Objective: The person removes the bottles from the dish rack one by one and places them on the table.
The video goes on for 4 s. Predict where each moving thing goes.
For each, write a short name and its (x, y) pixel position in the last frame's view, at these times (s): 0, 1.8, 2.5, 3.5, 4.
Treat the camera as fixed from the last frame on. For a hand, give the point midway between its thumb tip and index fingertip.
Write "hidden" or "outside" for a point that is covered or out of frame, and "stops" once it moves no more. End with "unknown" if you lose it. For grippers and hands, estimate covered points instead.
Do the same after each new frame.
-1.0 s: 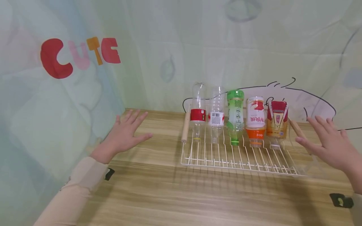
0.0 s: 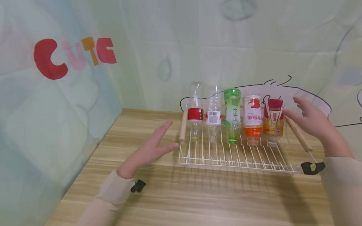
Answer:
red and yellow labeled bottle: (274, 121) (273, 121) (272, 121) (269, 105) (248, 108)
right hand: (279, 103) (262, 114) (260, 114) (258, 98) (235, 104)

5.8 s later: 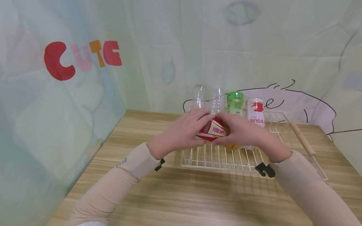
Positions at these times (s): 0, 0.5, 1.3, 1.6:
red and yellow labeled bottle: (222, 132) (219, 133) (215, 127) (209, 119)
left hand: (203, 128) (201, 130) (195, 125) (190, 118)
right hand: (204, 132) (202, 134) (207, 117) (220, 105)

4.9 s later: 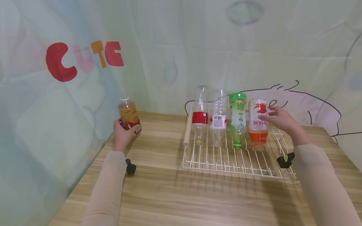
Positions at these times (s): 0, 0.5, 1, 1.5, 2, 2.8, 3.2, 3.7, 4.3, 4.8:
red and yellow labeled bottle: (130, 117) (126, 120) (125, 120) stops
white and orange labeled bottle: (259, 124) (259, 124) (259, 124) (259, 124) (258, 124) (266, 117) (268, 111) (259, 109) (244, 117) (229, 128)
left hand: (124, 121) (122, 126) (121, 127) (121, 126) (121, 127) (113, 115) (117, 107) (146, 109) (172, 120) (188, 129)
right hand: (256, 112) (254, 115) (251, 118) (249, 120) (250, 119) (258, 113) (261, 106) (253, 103) (236, 112) (220, 125)

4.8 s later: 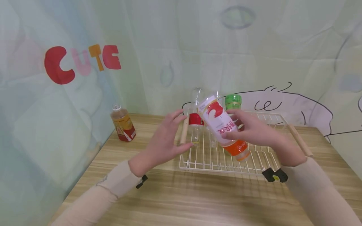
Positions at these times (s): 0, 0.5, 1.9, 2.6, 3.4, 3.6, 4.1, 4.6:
white and orange labeled bottle: (224, 128) (220, 138) (217, 157) (217, 159) (214, 155) (214, 154) (209, 143) (197, 125)
left hand: (184, 129) (189, 133) (197, 149) (198, 153) (197, 148) (197, 147) (191, 138) (178, 124)
right hand: (216, 125) (209, 134) (201, 150) (201, 154) (201, 149) (202, 146) (207, 129) (218, 111)

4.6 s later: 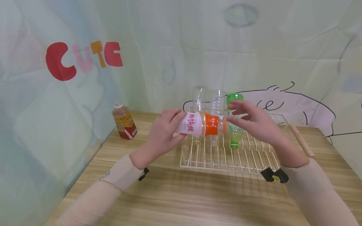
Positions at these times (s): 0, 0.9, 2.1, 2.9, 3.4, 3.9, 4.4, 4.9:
white and orange labeled bottle: (199, 124) (179, 104) (155, 101) (151, 109) (151, 114) stops
left hand: (179, 122) (164, 108) (149, 108) (146, 113) (146, 117) stops
right hand: (220, 110) (231, 107) (234, 109) (235, 110) (234, 112) (232, 114) (231, 116) (230, 117)

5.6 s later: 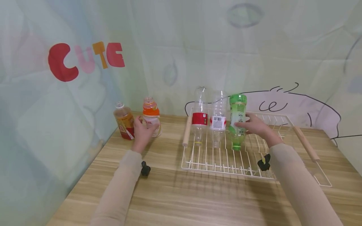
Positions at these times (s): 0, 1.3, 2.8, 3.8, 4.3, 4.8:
green plastic bottle: (238, 121) (248, 108) (222, 118) (213, 139) (212, 141) (202, 134)
left hand: (143, 120) (145, 111) (197, 123) (204, 137) (201, 137) (189, 131)
right hand: (230, 119) (243, 106) (219, 116) (206, 135) (204, 138) (210, 121)

